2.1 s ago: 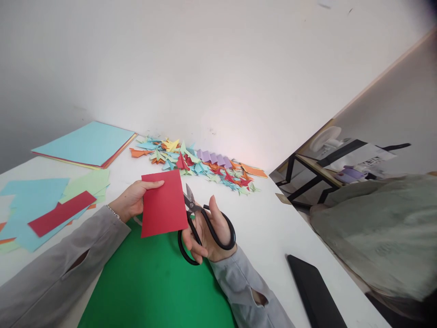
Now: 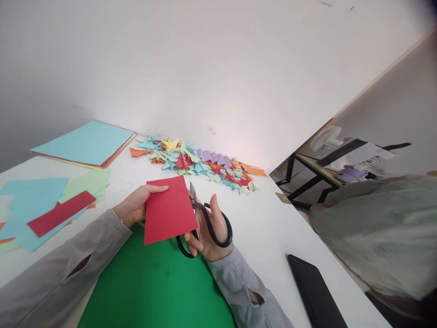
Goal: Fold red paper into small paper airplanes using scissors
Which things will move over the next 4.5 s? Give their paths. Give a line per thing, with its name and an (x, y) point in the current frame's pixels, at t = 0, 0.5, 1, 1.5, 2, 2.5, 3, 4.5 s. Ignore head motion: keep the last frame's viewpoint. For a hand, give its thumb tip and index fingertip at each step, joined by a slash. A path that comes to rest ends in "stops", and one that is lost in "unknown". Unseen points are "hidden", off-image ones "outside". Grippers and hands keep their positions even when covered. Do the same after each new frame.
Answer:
right hand: (211, 196)/(177, 194) (210, 197)/(174, 199) (208, 197)/(170, 207) (212, 196)/(174, 196) (210, 194)/(176, 193) (210, 194)/(179, 191) (212, 194)/(178, 191) (212, 195)/(182, 188)

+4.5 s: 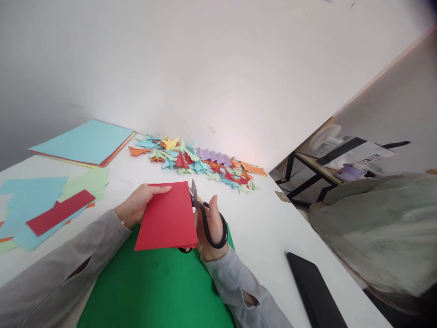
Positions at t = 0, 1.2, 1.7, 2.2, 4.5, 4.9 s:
black-handled scissors: (197, 207) (198, 206) (226, 198) (216, 194) (238, 213) (238, 213)
red paper sheet: (167, 216) (166, 220) (163, 211) (168, 206) (193, 207) (186, 207)
red paper sheet: hidden hidden hidden hidden (107, 180) (93, 176)
left hand: (173, 190)/(174, 192) (174, 192)/(175, 196) (168, 188)/(169, 190) (171, 189)/(168, 184) (116, 165)/(119, 166) (148, 174)/(144, 158)
right hand: (211, 193)/(181, 187) (213, 191)/(177, 191) (241, 188)/(216, 184) (207, 196)/(218, 192) (216, 188)/(214, 198) (210, 190)/(206, 196)

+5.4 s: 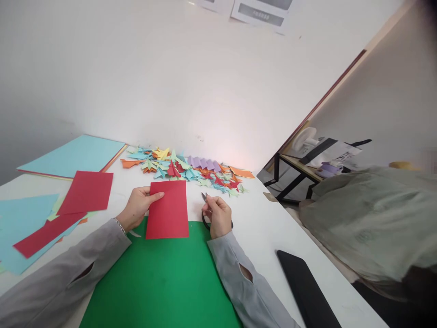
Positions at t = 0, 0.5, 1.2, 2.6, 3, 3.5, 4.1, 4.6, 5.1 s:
red paper sheet: (168, 210) (163, 199) (176, 195) (178, 199) (176, 199) (177, 204) stops
left hand: (169, 194)/(167, 192) (159, 185)/(157, 183) (164, 192)/(161, 189) (172, 198)/(173, 198) (175, 203)/(170, 201) (171, 198)/(163, 189) (170, 194)/(165, 190) (158, 199)/(156, 187) (169, 211)/(176, 207)
right hand: (205, 195)/(205, 204) (182, 220)/(175, 202) (201, 201)/(197, 196) (191, 202)/(189, 200) (196, 198)/(199, 192) (185, 209)/(188, 207) (189, 205)/(191, 205) (183, 202)/(186, 209) (187, 201)/(191, 196)

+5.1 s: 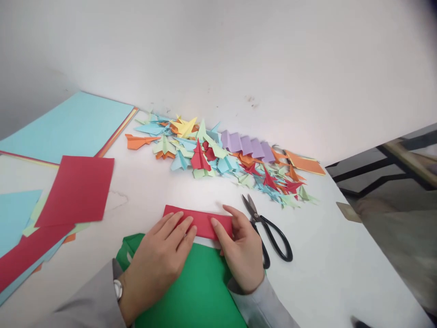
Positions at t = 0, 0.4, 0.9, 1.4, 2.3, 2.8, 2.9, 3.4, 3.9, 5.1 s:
right hand: (216, 220)/(221, 206) (209, 243)/(207, 227) (210, 243)/(202, 229) (210, 242)/(203, 228) (218, 243)/(214, 229) (223, 240)/(217, 231) (224, 240)/(217, 233) (224, 238)/(218, 231) (224, 237)/(218, 231) (217, 242)/(217, 230)

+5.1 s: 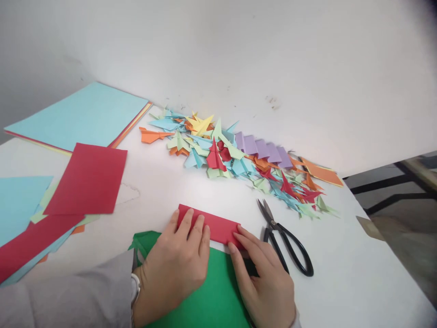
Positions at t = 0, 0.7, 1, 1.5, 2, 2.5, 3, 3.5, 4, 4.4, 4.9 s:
left hand: (201, 243)/(209, 227) (200, 243)/(206, 227) (213, 253)/(205, 227) (211, 269)/(209, 228) (205, 269)/(208, 229) (200, 267)/(207, 231) (198, 261)/(198, 231) (178, 250)/(191, 240) (179, 250)/(193, 238) (174, 240)/(181, 238) (172, 239)/(178, 240)
right hand: (233, 248)/(233, 234) (231, 248)/(231, 234) (221, 251)/(228, 235) (201, 278)/(213, 231) (193, 287)/(214, 229) (194, 274)/(209, 224) (198, 269)/(214, 227) (205, 257)/(231, 235) (190, 261)/(202, 229) (206, 256)/(223, 236) (217, 245)/(226, 240)

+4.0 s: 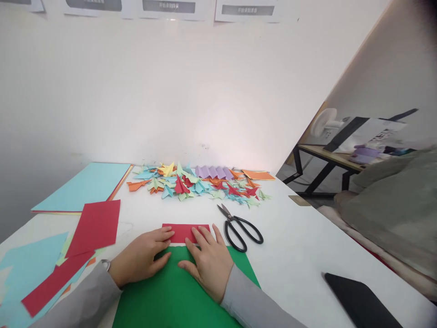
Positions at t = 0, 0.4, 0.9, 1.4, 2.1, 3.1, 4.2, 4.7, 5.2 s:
red paper sheet: (186, 233) (186, 233) (185, 233) (186, 234) (186, 224) (191, 217) (187, 214) (184, 218) (187, 221)
left hand: (168, 253)/(178, 244) (163, 245)/(170, 248) (161, 244)/(168, 250) (169, 241)/(176, 240) (179, 231)/(180, 236) (166, 213)/(171, 211) (171, 218)/(176, 218) (176, 224)/(184, 221) (184, 229)/(189, 226)
right hand: (179, 262)/(184, 238) (188, 253)/(200, 239) (197, 246)/(205, 243) (200, 241)/(205, 249) (189, 229)/(186, 230) (205, 218)/(197, 217) (204, 217)/(201, 219) (195, 225)/(186, 222) (192, 227)/(185, 225)

